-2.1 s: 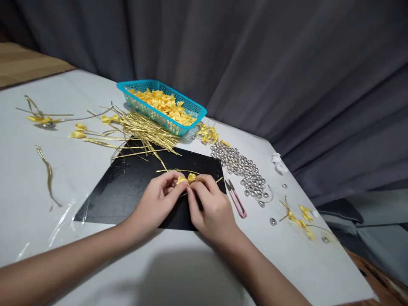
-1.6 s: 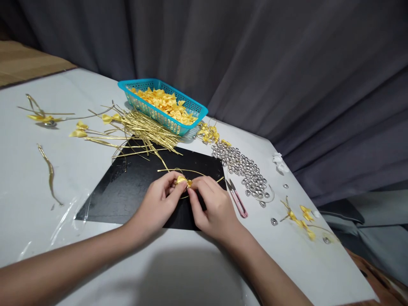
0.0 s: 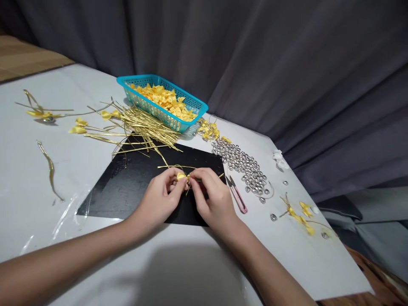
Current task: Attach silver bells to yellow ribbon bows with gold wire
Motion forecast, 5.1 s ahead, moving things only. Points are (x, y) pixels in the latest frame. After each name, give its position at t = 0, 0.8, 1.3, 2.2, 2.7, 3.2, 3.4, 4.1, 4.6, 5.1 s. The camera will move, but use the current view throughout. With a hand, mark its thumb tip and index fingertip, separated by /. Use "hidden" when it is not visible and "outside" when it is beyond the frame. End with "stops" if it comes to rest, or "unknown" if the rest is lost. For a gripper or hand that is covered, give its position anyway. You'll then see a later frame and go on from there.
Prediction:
yellow ribbon bow with gold wire and silver bell: (184, 178) (191, 191) (193, 191) (187, 177) (189, 174) (191, 173) (190, 176) (190, 180) (188, 181) (192, 181)
left hand: (191, 178)/(187, 183) (194, 189)/(196, 196) (191, 193)/(194, 199) (191, 179)/(189, 184) (193, 176)/(191, 183) (197, 175)/(193, 180) (201, 181)/(191, 184) (193, 180)/(190, 188) stops
right hand: (194, 180)/(188, 183) (191, 186)/(199, 188) (197, 185)/(199, 191) (195, 183)/(189, 188) (197, 186)/(186, 189) (199, 185)/(188, 184) (197, 188)/(185, 186) (197, 176)/(197, 177) (196, 179)/(195, 184) (190, 187)/(193, 184)

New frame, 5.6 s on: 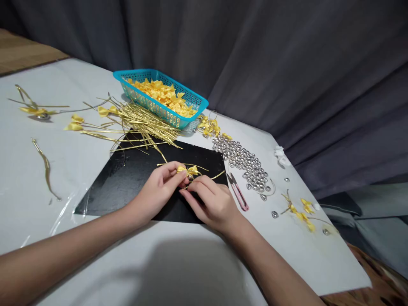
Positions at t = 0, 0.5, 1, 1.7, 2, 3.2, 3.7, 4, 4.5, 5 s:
yellow ribbon bow with gold wire and silver bell: (188, 172) (191, 175) (191, 180) (196, 189) (195, 190) (201, 193) (200, 196) (199, 196) (202, 202) (202, 210)
left hand: (190, 171)/(187, 178) (193, 175)/(190, 181) (195, 183)/(194, 191) (195, 188)/(195, 194) (194, 189)/(194, 195) (201, 191)/(197, 199) (200, 191)/(195, 203) (197, 194)/(193, 205) (201, 205)/(189, 209) (206, 209)/(210, 197)
right hand: (185, 191)/(184, 192) (190, 183)/(197, 173) (198, 175)/(198, 180) (214, 166)/(212, 168) (215, 165)/(217, 168) (220, 164)/(225, 164) (218, 166)/(222, 163) (222, 168)/(227, 166) (219, 162)/(219, 165) (227, 160)/(226, 163)

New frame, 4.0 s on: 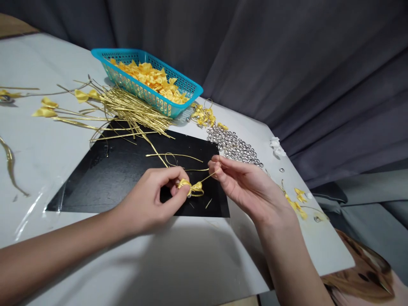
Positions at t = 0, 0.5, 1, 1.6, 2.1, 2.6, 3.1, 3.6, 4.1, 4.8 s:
yellow ribbon bow with gold wire and silver bell: (191, 188) (194, 194) (194, 202) (194, 203) (196, 208) stops
pink thread snips: (235, 184) (235, 184) (235, 184) (232, 180) (239, 198) (218, 215) (215, 211) (219, 210) (214, 215) (218, 202)
left hand: (189, 186)/(184, 197) (193, 197)/(179, 202) (198, 201)/(204, 188) (198, 206)/(205, 179) (198, 212)/(207, 185) (198, 213)/(206, 189) (197, 208)/(204, 182) stops
right hand: (216, 157)/(221, 154) (212, 150)/(213, 153) (221, 148)/(221, 152) (232, 185)/(236, 189) (244, 199)/(238, 218) (219, 212)/(225, 232) (218, 214)/(224, 231) (219, 210)/(224, 225) (218, 213)/(221, 228) (220, 203)/(223, 218)

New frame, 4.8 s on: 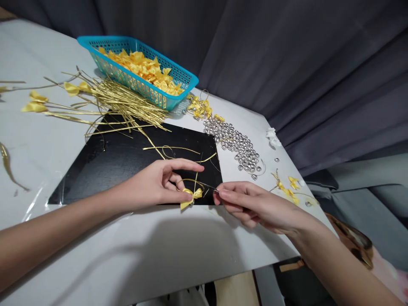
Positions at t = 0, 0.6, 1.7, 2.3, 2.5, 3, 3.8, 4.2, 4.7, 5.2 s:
pink thread snips: (214, 189) (211, 188) (210, 198) (208, 198) (204, 198) (204, 198) (204, 203) (204, 203) (204, 203) (224, 185)
left hand: (194, 198)/(202, 171) (194, 198)/(201, 169) (195, 197)/(201, 166) (195, 195)/(201, 163) (195, 194)/(200, 162) (195, 193)/(201, 161) (192, 200)/(204, 169) (192, 201)/(205, 169) (191, 201)/(204, 169) (194, 200)/(203, 165)
right hand: (216, 190)/(220, 204) (214, 190)/(220, 204) (211, 202)/(216, 214) (210, 202)/(219, 212) (204, 200)/(216, 215) (204, 202)/(211, 214) (206, 210)/(209, 217) (208, 210)/(210, 217) (209, 206)/(211, 217) (226, 191)/(222, 200)

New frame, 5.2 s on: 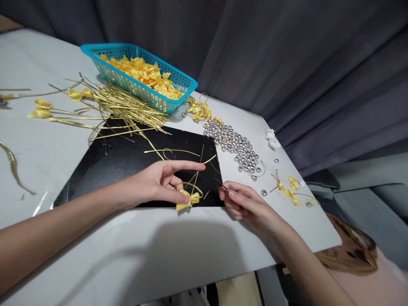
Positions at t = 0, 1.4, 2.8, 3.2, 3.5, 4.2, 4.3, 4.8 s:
yellow ribbon bow with gold wire and silver bell: (189, 200) (188, 203) (193, 191) (194, 184) (193, 184) (193, 174) (191, 177) (185, 165)
pink thread snips: (223, 187) (203, 203) hidden (236, 182) stops
left hand: (194, 202)/(203, 167) (194, 203)/(204, 168) (194, 193)/(202, 162) (187, 163)/(184, 162) (194, 166)/(191, 169) (189, 166)/(194, 151) (191, 171)/(195, 151) (188, 163)/(184, 144)
right hand: (226, 193)/(222, 202) (207, 204)/(210, 218) (206, 176)/(204, 183) (198, 178)/(201, 182) (199, 164)/(201, 168) (194, 162)/(194, 167) (190, 167)/(190, 171) (183, 175)/(188, 174)

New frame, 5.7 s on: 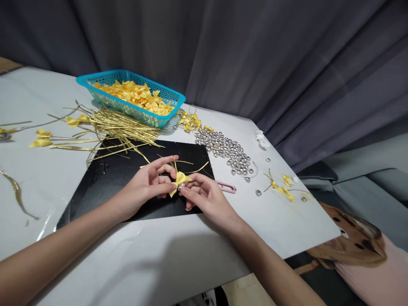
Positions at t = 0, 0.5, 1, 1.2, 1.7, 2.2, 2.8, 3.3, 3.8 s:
yellow ribbon bow with gold wire and silver bell: (179, 182) (177, 182) (184, 185) (183, 183) (179, 194) (183, 191) (184, 183) stops
left hand: (180, 184)/(181, 157) (179, 187)/(184, 161) (187, 191)/(183, 172) (186, 186)/(181, 172) (186, 195)/(187, 189) (188, 188)/(186, 186) (186, 187)/(181, 174) (186, 185)/(181, 171) (188, 175)/(182, 181)
right hand: (178, 187)/(182, 185) (180, 187)/(181, 187) (185, 178)/(189, 180) (186, 178)/(187, 178) (196, 171)/(196, 180) (202, 170)/(202, 175) (186, 179)/(187, 183) (185, 181)/(188, 186) (198, 162)/(197, 173)

